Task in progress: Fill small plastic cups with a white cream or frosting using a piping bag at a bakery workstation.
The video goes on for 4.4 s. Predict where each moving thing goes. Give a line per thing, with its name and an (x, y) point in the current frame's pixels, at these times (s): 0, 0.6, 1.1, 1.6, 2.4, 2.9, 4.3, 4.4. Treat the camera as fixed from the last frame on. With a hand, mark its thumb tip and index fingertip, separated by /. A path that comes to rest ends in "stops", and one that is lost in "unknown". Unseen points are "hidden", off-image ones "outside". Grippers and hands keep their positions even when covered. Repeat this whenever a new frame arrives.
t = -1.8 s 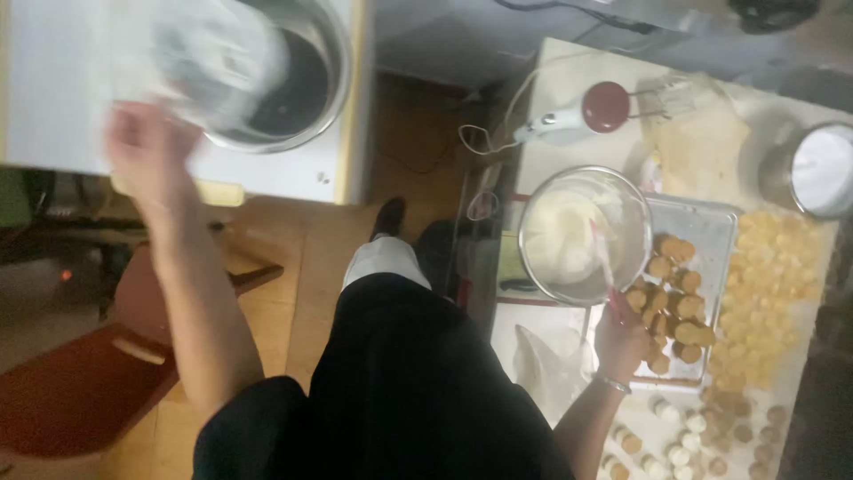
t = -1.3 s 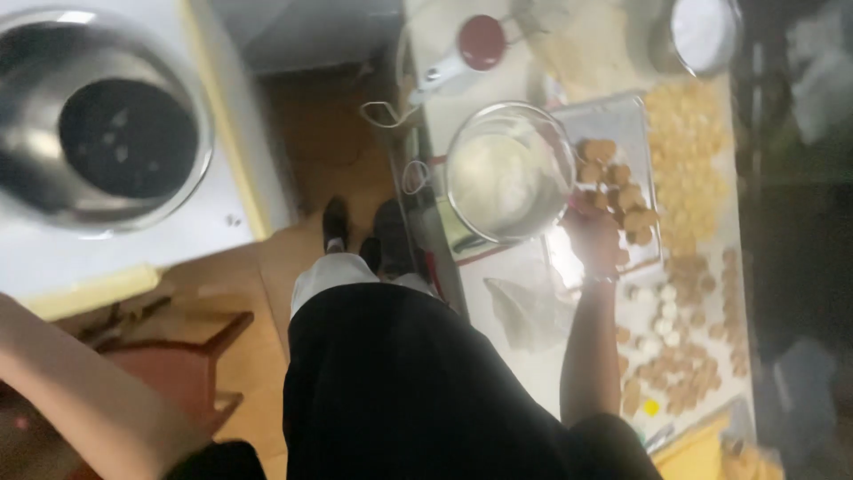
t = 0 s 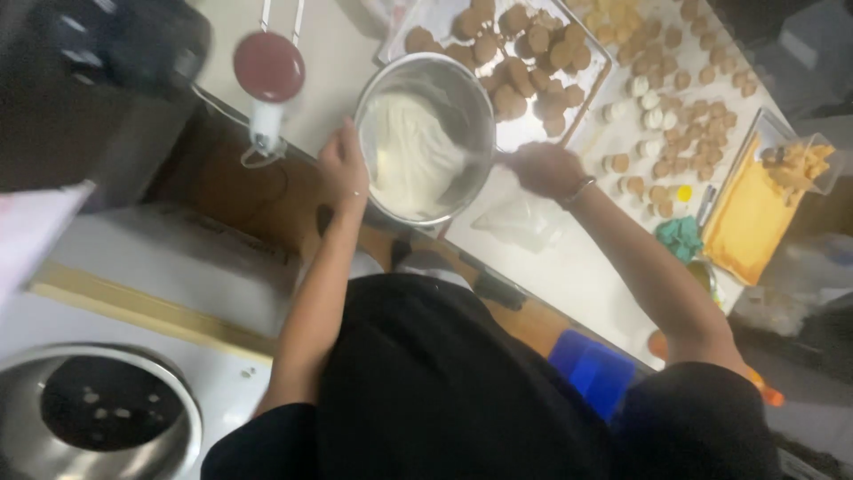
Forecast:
steel mixing bowl of white cream: (424, 139) (432, 137) (422, 133) (422, 141) (458, 133) (463, 138) (462, 132) (461, 131)
white spatula with pink handle: (477, 157) (445, 159) (473, 170) (457, 153) (451, 204) (481, 127) (463, 136) (450, 178)
left hand: (348, 123)/(361, 134) (347, 120)/(359, 147) (343, 116)/(355, 138) (348, 119)/(361, 144) (378, 112)/(384, 140) (378, 114)/(384, 138) (382, 108)/(388, 128) (378, 105)/(389, 126)
right hand: (519, 163)/(493, 161) (468, 170)/(456, 162) (504, 183)/(486, 173) (483, 171)/(466, 159) (459, 204)/(454, 211) (501, 151)/(484, 131) (492, 147)/(475, 126) (497, 176)/(462, 164)

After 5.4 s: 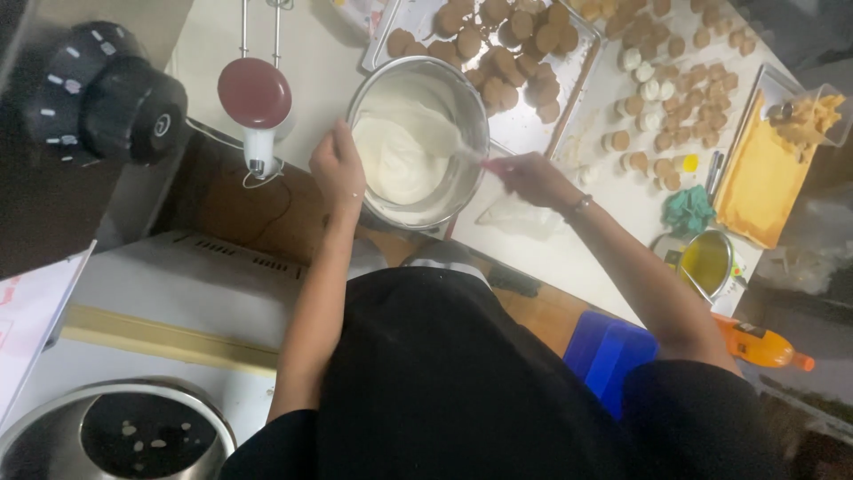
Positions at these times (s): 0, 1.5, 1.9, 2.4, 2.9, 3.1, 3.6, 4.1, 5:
steel mixing bowl of white cream: (417, 143) (426, 141) (426, 141) (423, 140) (415, 134) (421, 135) (414, 135) (458, 141) (458, 141)
white spatula with pink handle: (467, 155) (444, 127) (452, 109) (480, 118) (464, 140) (437, 132) (456, 144) (508, 117) (479, 143)
clear plastic piping bag: (520, 213) (520, 213) (520, 213) (520, 213) (520, 213) (520, 213) (520, 213) (577, 214) (441, 251)
left hand: (342, 120)/(355, 144) (346, 123)/(358, 148) (347, 123)/(359, 145) (346, 121)/(359, 138) (332, 120)/(347, 142) (336, 117)/(350, 146) (317, 133)/(330, 146) (498, 232)/(503, 211) (425, 260)/(390, 225)
right hand: (501, 173)/(486, 159) (487, 150)/(469, 123) (499, 121)/(467, 104) (517, 138)/(494, 119) (490, 160)/(475, 147) (468, 154)/(447, 132) (499, 152)/(479, 147) (561, 134)/(540, 123) (501, 142)/(498, 140)

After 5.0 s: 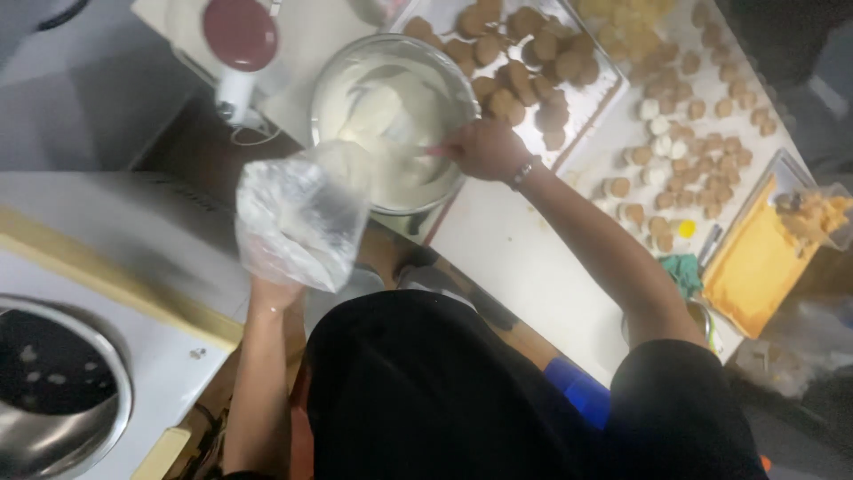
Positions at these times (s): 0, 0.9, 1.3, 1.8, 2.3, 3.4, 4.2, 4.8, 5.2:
white spatula with pink handle: (418, 151) (494, 151) (473, 135) (446, 120) (528, 58) hidden hidden (442, 91) (444, 130)
clear plastic piping bag: (304, 217) (301, 156) (355, 151) (369, 134) (358, 102) (373, 116) (387, 120) (324, 121) (312, 116)
left hand: (334, 250)/(306, 207) (315, 196)/(290, 140) (378, 195)/(362, 117) (373, 165)/(353, 91) (362, 196)/(337, 134) (411, 159)/(371, 72) (433, 187)/(377, 70) (386, 155)/(314, 70) (355, 146)/(298, 80)
right hand: (438, 153)/(440, 153) (553, 177)/(532, 162) (541, 152)/(512, 130) (522, 97)/(543, 100) (605, 63)/(600, 49) (458, 91)/(452, 93) (471, 92)/(479, 90) (453, 84)/(448, 76) (474, 130)/(480, 125)

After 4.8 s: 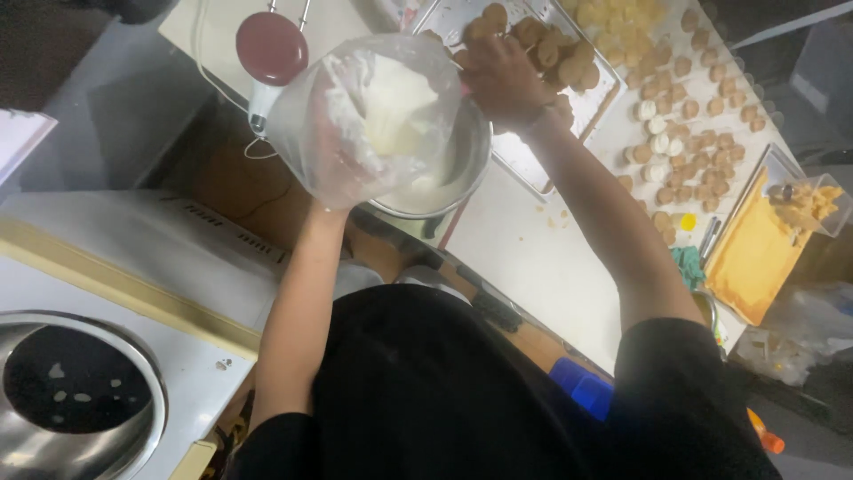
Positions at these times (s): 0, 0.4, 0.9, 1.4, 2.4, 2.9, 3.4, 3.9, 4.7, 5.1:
white spatula with pink handle: (461, 91) (461, 130) (438, 159) (467, 183) (526, 104) (559, 96) (448, 158) (491, 175) (551, 88) (559, 115)
clear plastic piping bag: (367, 120) (347, 117) (363, 95) (351, 92) (425, 136) (398, 104) (389, 92) (372, 87) (406, 115) (386, 98)
left hand: (417, 153)/(351, 71) (381, 147)/(327, 82) (398, 144)/(363, 88) (382, 143)/(355, 79) (420, 166)/(412, 99) (405, 158)/(411, 96) (409, 149)/(383, 72) (408, 150)/(388, 74) (408, 158)/(414, 84) (396, 145)/(383, 80)
right hand: (472, 84)/(468, 77) (491, 129)/(496, 124) (456, 161)/(457, 157) (506, 185)/(501, 184) (610, 73)/(588, 61) (615, 98)/(607, 94) (464, 161)/(463, 153) (543, 179)/(528, 169) (627, 115)/(629, 99) (602, 149)/(593, 132)

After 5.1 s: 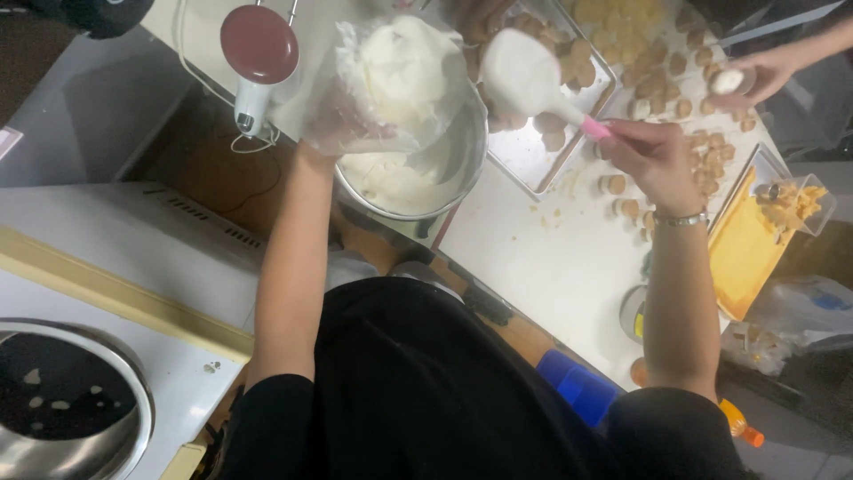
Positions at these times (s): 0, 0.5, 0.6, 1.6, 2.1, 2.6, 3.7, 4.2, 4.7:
white spatula with pink handle: (562, 108) (435, 164) (438, 173) (515, 94) (547, 96) (471, 153) hidden hidden hidden
clear plastic piping bag: (386, 87) (371, 73) (370, 70) (392, 96) (388, 94) (370, 75) (392, 96) (411, 114) (421, 120)
left hand: (396, 136)/(383, 68) (382, 120)/(333, 26) (380, 120)/(334, 30) (398, 143)/(393, 81) (402, 147)/(394, 66) (385, 140)/(366, 67) (425, 157)/(364, 40) (417, 190)/(401, 58) (409, 191)/(422, 74)
right hand: (605, 144)/(597, 127) (462, 168)/(442, 161) (459, 178)/(442, 171) (589, 124)/(597, 115) (599, 138)/(602, 123) (514, 173)/(509, 165) (500, 48)/(498, 53) (472, 73)/(471, 47) (477, 86)/(482, 77)

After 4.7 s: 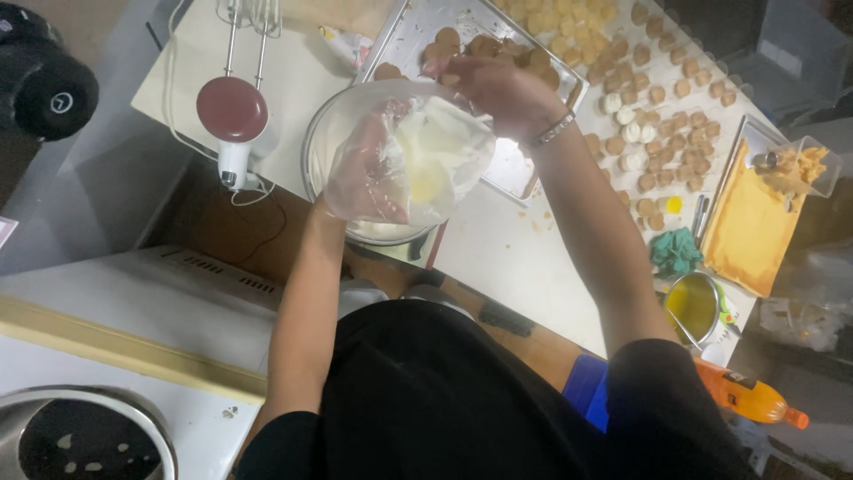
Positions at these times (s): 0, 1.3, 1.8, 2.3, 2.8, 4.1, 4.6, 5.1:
white spatula with pink handle: hidden (358, 135) (419, 164) (436, 196) (458, 146) (545, 128) (544, 119) (580, 118)
clear plastic piping bag: (407, 153) (271, 98) (372, 113) (376, 115) (368, 107) (393, 123) (381, 126) (372, 108)
left hand: (407, 221)/(399, 111) (269, 131)/(256, 109) (312, 116)/(307, 71) (347, 148)/(307, 79) (397, 164)/(330, 71) (407, 181)/(382, 69) (402, 181)/(377, 63) (405, 166)/(343, 58)
right hand: (453, 110)/(456, 102) (665, 238)/(666, 239) (462, 154)/(459, 140) (446, 202)/(459, 188) (468, 143)/(472, 141) (609, 136)/(603, 125) (600, 131)/(594, 118) (623, 142)/(610, 132)

